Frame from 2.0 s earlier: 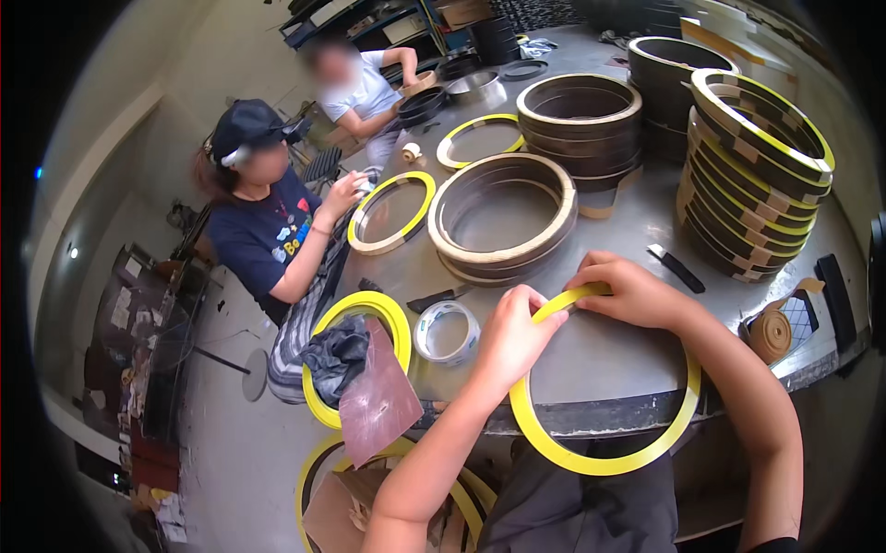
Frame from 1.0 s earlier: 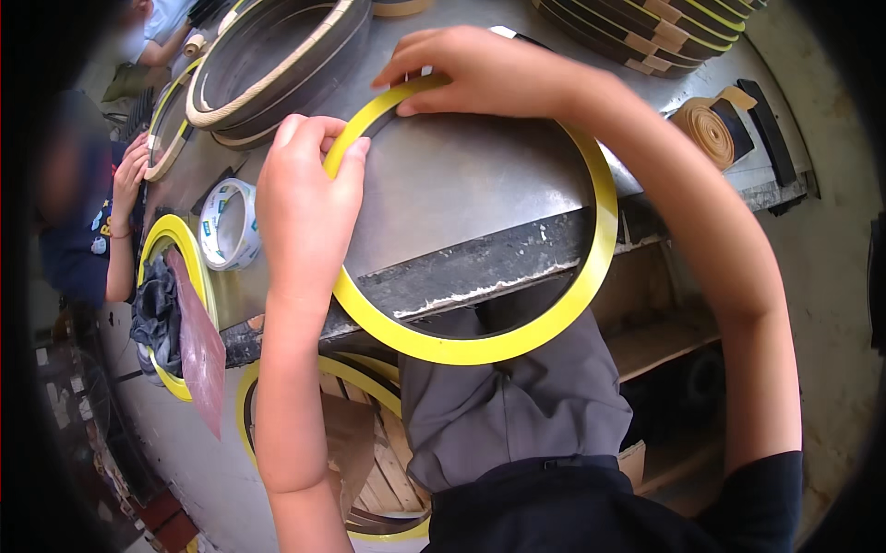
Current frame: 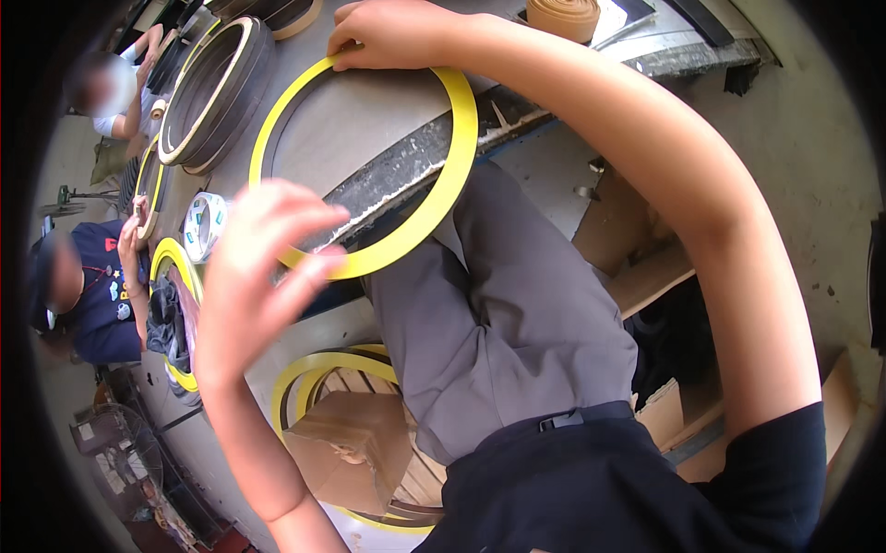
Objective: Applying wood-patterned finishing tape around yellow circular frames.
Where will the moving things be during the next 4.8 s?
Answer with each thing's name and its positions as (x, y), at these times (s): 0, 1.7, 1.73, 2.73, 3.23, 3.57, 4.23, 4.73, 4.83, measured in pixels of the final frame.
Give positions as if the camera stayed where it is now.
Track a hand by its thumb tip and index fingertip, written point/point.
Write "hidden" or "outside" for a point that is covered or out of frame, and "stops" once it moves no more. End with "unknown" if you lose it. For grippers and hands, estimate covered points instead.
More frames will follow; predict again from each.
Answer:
left hand: (335, 256)/(328, 206) (366, 294)/(363, 263) (367, 293)/(365, 262) unknown
right hand: (336, 66)/(333, 56) (420, 75)/(430, 53) (420, 74)/(430, 53) (434, 25)/(476, 5) outside (683, 1)/(691, 1) (502, 35)/outside outside outside

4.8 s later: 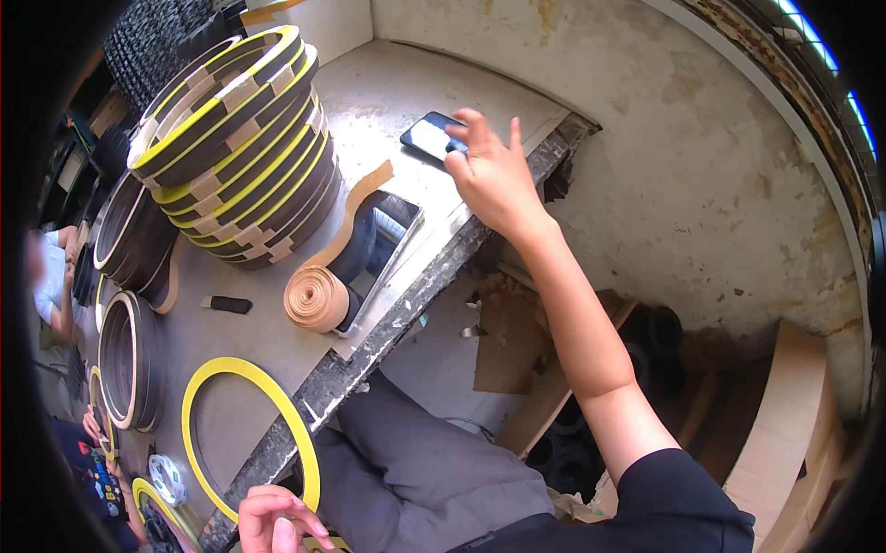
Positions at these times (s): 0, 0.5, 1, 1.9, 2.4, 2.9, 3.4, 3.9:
roll of tan wood-patterned tape: (316, 299) (316, 299) (302, 470) outside outside outside outside outside
left hand: (288, 520)/(285, 495) (311, 505)/(311, 476) (274, 515)/(325, 441) outside outside outside outside outside
right hand: (451, 155)/(463, 116) (289, 324)/(300, 248) (311, 480)/(282, 441) outside outside outside outside outside

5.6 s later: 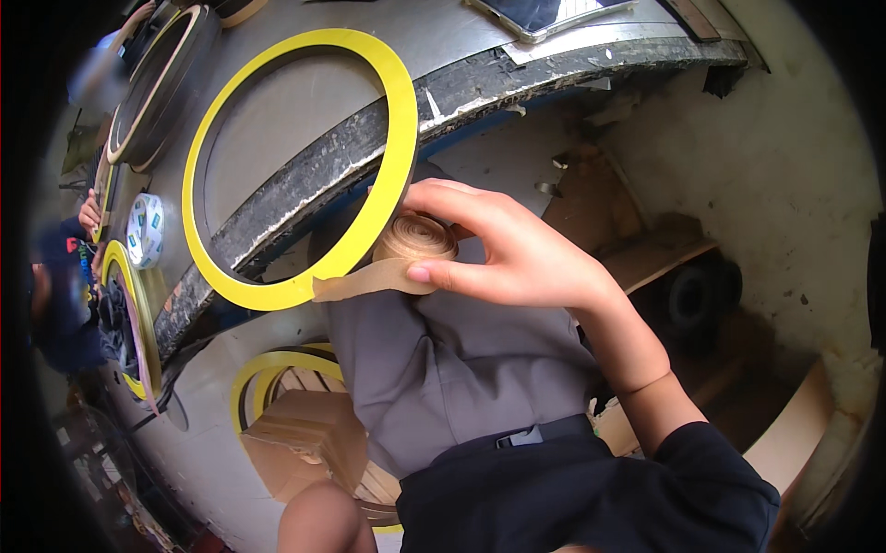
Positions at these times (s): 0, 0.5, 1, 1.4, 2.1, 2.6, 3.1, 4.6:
roll of tan wood-patterned tape: (414, 252) (415, 257) (431, 318) (459, 378) (433, 395) (399, 399) (386, 364) (344, 263)
right hand: (417, 280)/(390, 211) (418, 272)/(393, 205) (446, 336)/(402, 276) (478, 409)/(443, 371) (462, 420)/(407, 389) (427, 434)/(373, 391) (395, 381)/(362, 338) (365, 300)/(337, 241)

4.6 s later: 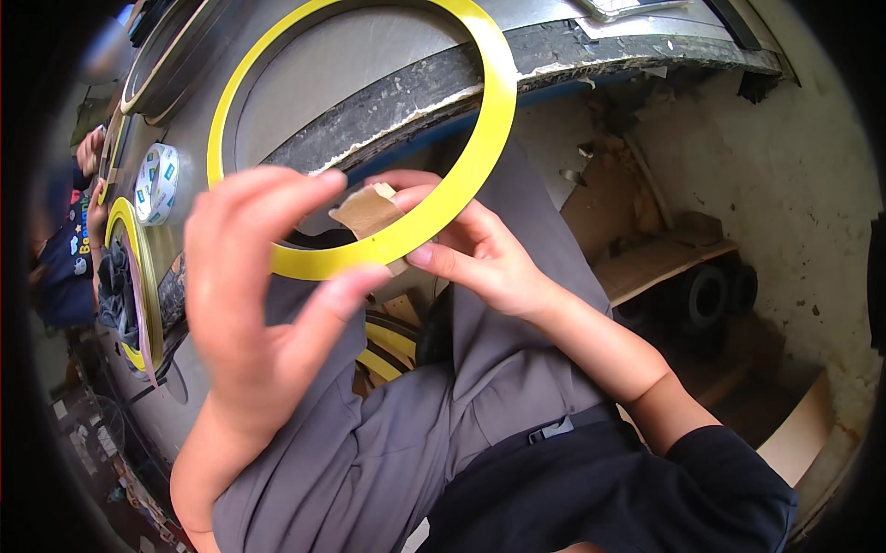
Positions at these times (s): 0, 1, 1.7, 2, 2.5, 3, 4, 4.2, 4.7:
yellow circular frame: (361, 127) (361, 127) (363, 132) (361, 134) (353, 143) (349, 134) (343, 140) stops
roll of tan wood-patterned tape: (390, 221) (392, 231) (425, 268) (426, 268) (468, 358) (458, 399) (364, 365) (375, 257) (360, 166)
left hand: (335, 256)/(324, 184) (336, 226)/(328, 221) (378, 280)/(372, 258) (389, 261)/(376, 254) (396, 255)/(382, 248) (402, 259)/(394, 251) (393, 269)/(367, 269) (397, 269)/(365, 267) (381, 274)/(339, 299)
right hand: (410, 263)/(384, 196) (387, 278)/(373, 194) (399, 287)/(444, 241) (414, 290)/(426, 263) (463, 351)/(439, 311) (452, 356)/(398, 337) (378, 324)/(307, 274) (392, 240)/(317, 167) (328, 164)/(344, 149)

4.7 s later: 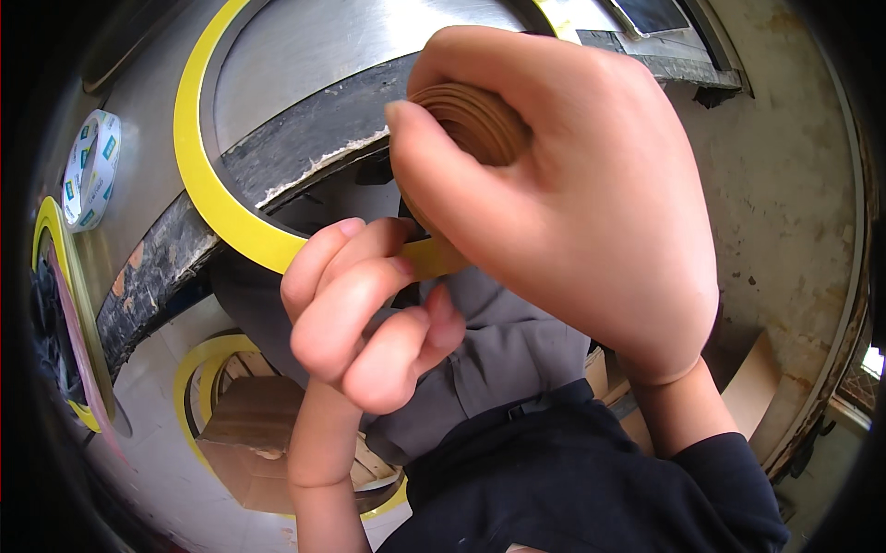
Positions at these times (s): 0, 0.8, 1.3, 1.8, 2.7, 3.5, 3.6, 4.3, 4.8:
yellow circular frame: (381, 111) (390, 127) (390, 127) (390, 127) (390, 118) (389, 123) (393, 120) (405, 128) (409, 130)
roll of tan wood-patterned tape: (464, 141) (421, 104) (431, 204) (453, 284) (475, 311) (485, 323) (485, 322) (567, 365) (521, 353)
left hand: (440, 273)/(409, 309) (369, 207)/(425, 154) (374, 236)/(442, 170) (387, 272)/(429, 236) (483, 257)/(469, 216) (475, 249)/(459, 213) (474, 252)/(456, 213) (484, 262)/(473, 231) (480, 262)/(480, 232)
right hand: (423, 131)/(431, 116) (404, 101)/(440, 119) (512, 295)/(549, 271) (436, 297)/(477, 258) (453, 339)/(461, 313) (468, 348)/(475, 321) (469, 347)/(477, 320) (545, 375)/(543, 337) (505, 359)/(495, 327)

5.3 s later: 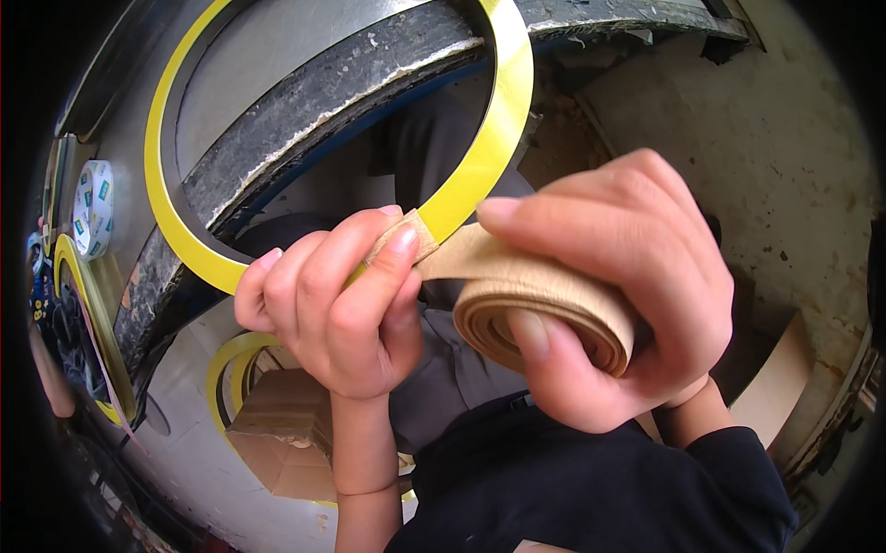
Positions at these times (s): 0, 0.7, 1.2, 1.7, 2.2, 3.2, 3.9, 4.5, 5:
yellow circular frame: (339, 127) (318, 133) (306, 137) (313, 125) (329, 123) (329, 123) (329, 123) (329, 123) (327, 111)
roll of tan wood-patterned tape: (544, 315) (530, 294) (530, 269) (397, 202) (378, 218) (363, 167) (407, 201) (429, 246) (466, 257)
left hand: (425, 256)/(407, 229) (417, 236)/(403, 224) (426, 246)/(383, 239) (419, 247)/(368, 259) (344, 209)/(382, 176) (335, 184)/(392, 138) (362, 240)/(453, 181) (378, 261)/(427, 216) (405, 217)/(413, 178)
right hand: (521, 313)/(509, 209) (498, 282)/(503, 184) (489, 125)/(494, 140) outside/(481, 4) outside (460, 270)/(498, 231) (421, 262)/(478, 203) (441, 269)/(448, 233) (461, 261)/(456, 232)

